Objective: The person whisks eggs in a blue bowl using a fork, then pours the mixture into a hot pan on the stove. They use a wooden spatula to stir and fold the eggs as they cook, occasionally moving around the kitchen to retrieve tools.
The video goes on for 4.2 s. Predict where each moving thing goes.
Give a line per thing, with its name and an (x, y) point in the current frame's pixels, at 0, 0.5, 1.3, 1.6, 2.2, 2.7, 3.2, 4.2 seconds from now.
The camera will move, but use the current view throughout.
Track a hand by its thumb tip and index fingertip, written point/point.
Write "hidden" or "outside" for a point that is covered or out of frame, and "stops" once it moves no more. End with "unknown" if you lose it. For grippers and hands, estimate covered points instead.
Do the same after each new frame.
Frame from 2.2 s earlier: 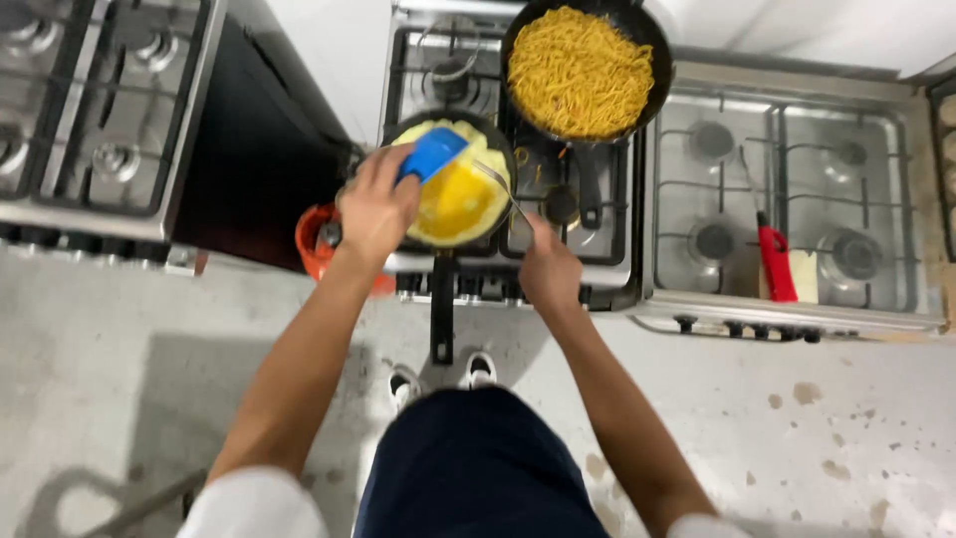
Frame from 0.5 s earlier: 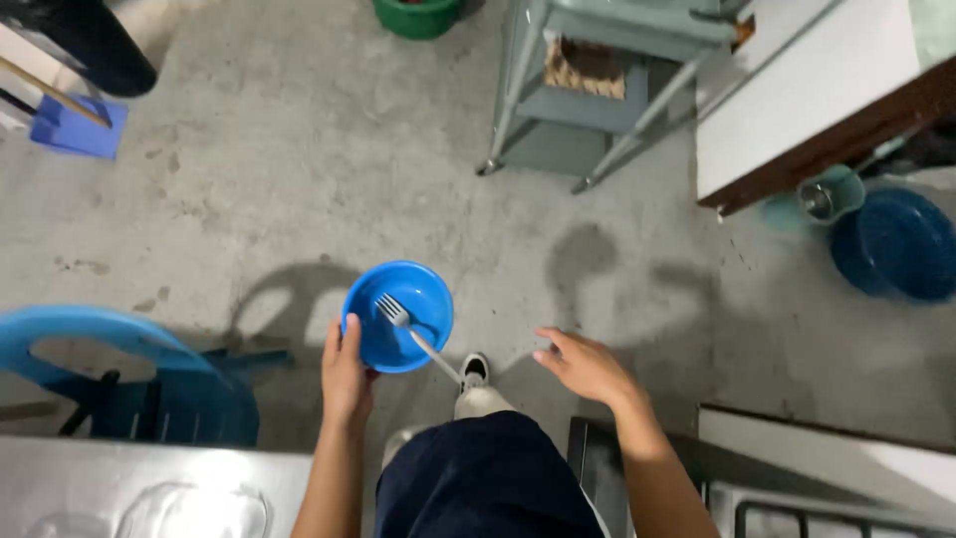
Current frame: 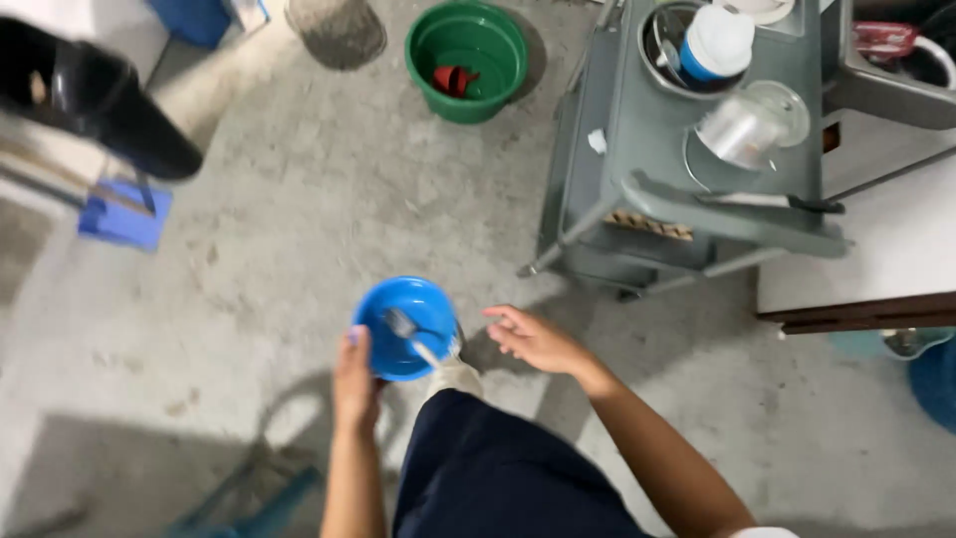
blue plastic bowl: (405, 327) (503, 50) outside outside outside hidden hidden hidden
metal fork: (418, 344) (507, 68) outside outside hidden hidden hidden hidden
left hand: (359, 331)/(364, 322) (446, 15)/(455, 32) outside outside outside outside outside/(232, 16) (435, 363)/(460, 409)
right hand: (493, 336)/(485, 316) (529, 51)/(525, 59) outside outside outside outside outside (278, 353)/(268, 410)

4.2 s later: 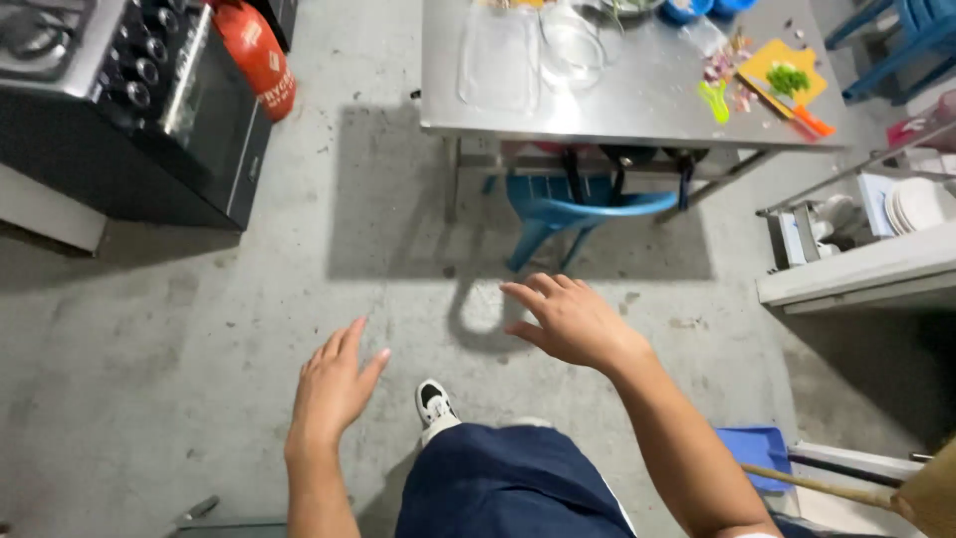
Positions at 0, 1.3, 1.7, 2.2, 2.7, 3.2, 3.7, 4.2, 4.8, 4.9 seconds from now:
left hand: (383, 347)/(355, 312) outside outside outside outside outside outside outside outside outside
right hand: (512, 325)/(505, 280) outside outside outside outside outside outside outside outside outside

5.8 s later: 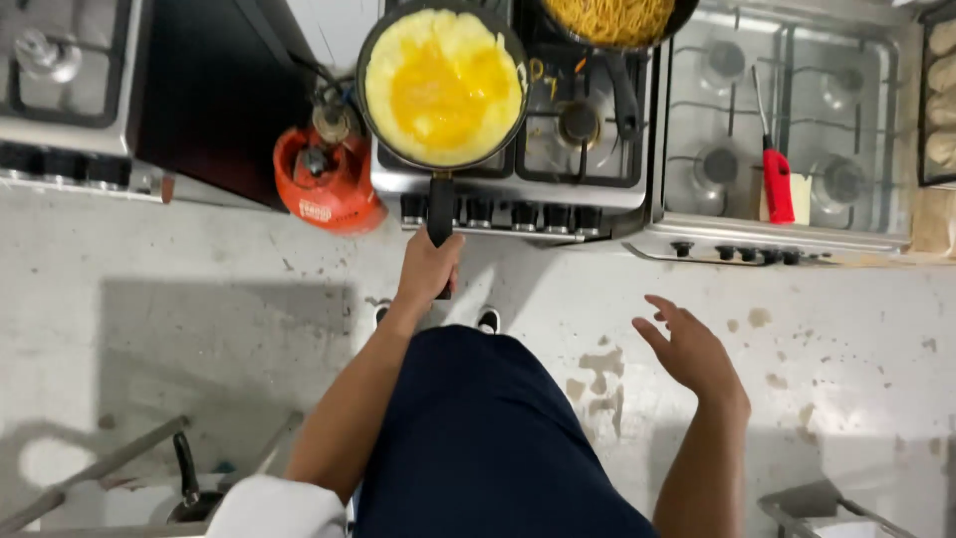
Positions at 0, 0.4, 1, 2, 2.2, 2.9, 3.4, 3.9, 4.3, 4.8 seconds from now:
black frying pan with eggs: (444, 85) (441, 112) (437, 107) (428, 100) (428, 100) (428, 100) (428, 100) (428, 100) (428, 100) (438, 97)
dark wooden spatula: hidden hidden hidden outside outside outside outside (375, 366) (555, 93) (463, 4)
left hand: (460, 248)/(454, 260) (455, 248)/(447, 265) (450, 250)/(442, 261) outside outside outside outside (296, 481)/(304, 457) (419, 271)/(434, 274) (442, 248)/(452, 260)
right hand: (640, 327)/(652, 304) (639, 324)/(650, 301) (641, 317)/(654, 296) outside outside outside outside (445, 457)/(455, 457) (627, 39)/(627, 40) outside

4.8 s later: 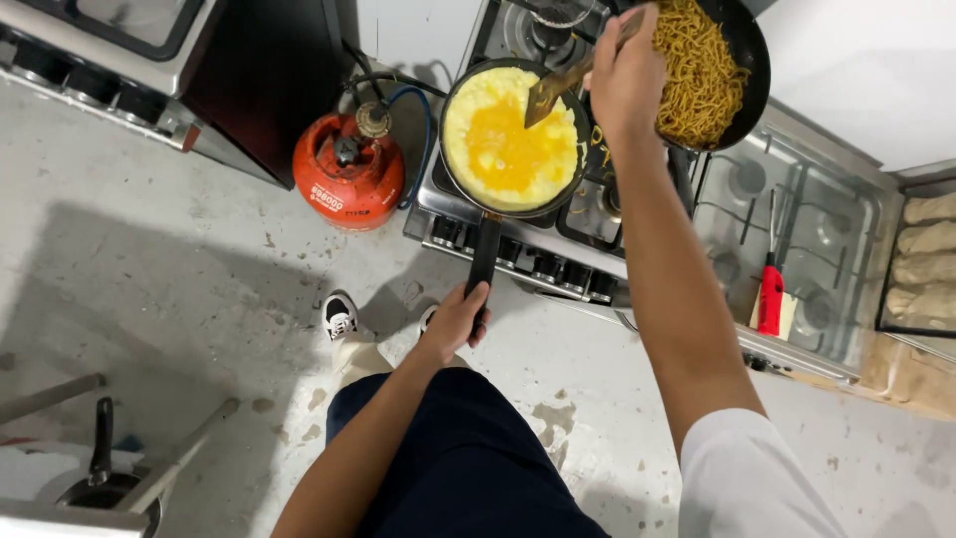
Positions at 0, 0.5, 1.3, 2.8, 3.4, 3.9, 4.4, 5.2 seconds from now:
dark wooden spatula: (580, 69) (558, 88) (569, 86) hidden (553, 167) (543, 155) (543, 165) (559, 108)
left hand: (484, 285)/(487, 298) (482, 284)/(490, 296) (482, 282)/(488, 296) (470, 271)/(483, 293) stops
right hand: (612, 25)/(622, 23) (579, 45)/(587, 47) (593, 46)/(603, 48) (550, 124)/(569, 102) (578, 135)/(605, 123) (567, 121)/(580, 125) (570, 135)/(583, 137) (585, 60)/(597, 65)

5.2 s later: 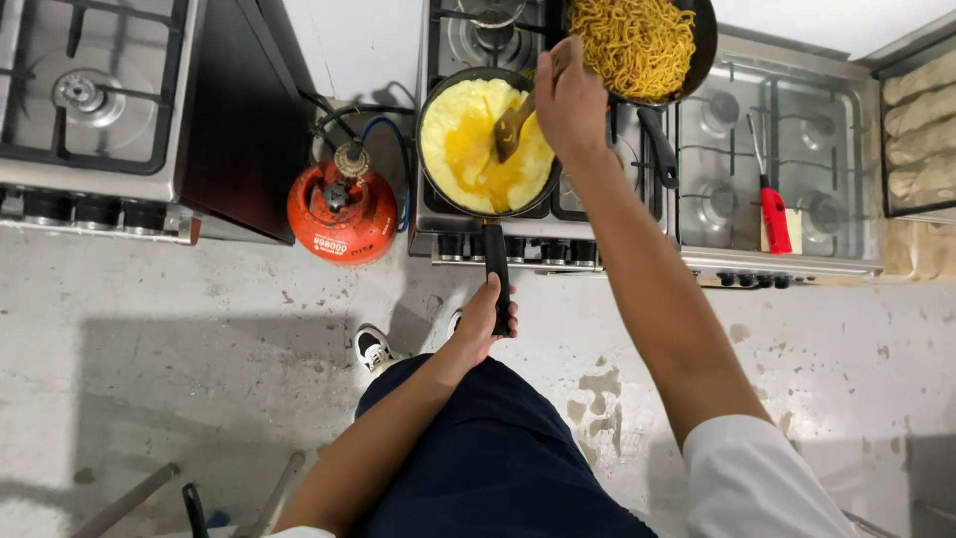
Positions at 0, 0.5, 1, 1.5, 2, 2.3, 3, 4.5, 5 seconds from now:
dark wooden spatula: (529, 105) (504, 77) (506, 64) (501, 57) (500, 63) (484, 71) (480, 150) hidden (492, 79)
right hand: (541, 58)/(554, 58) (515, 31)/(526, 29) (517, 28)/(525, 21) (516, 30)/(519, 16) (503, 28)/(507, 20) (489, 43)/(493, 36) (485, 186)/(485, 182) (482, 88)/(484, 87) (507, 45)/(516, 41)

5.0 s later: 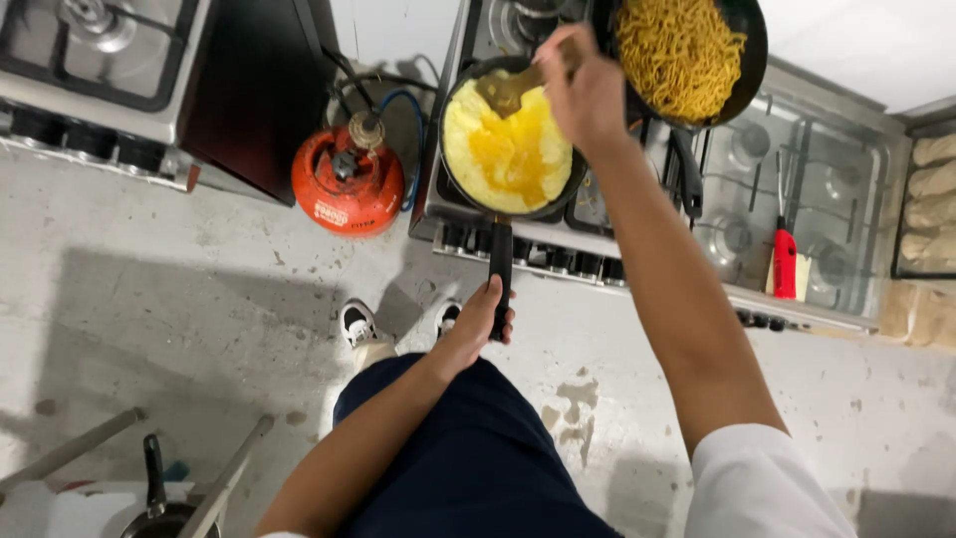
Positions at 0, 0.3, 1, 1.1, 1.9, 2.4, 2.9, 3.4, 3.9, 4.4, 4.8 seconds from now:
dark wooden spatula: (529, 78) (536, 77) (566, 103) (562, 111) (548, 65) (559, 152) (568, 164) (540, 98) (533, 77) (535, 69) (532, 65)
right hand: (551, 45)/(561, 42) (549, 27)/(557, 21) (610, 66)/(612, 70) (608, 68)/(610, 71) (562, 20)/(571, 13) (584, 111)/(591, 114) (603, 129)/(610, 133) (569, 50)/(579, 50) (550, 10)/(564, 9) (549, 16)/outside (550, 15)/(561, 4)

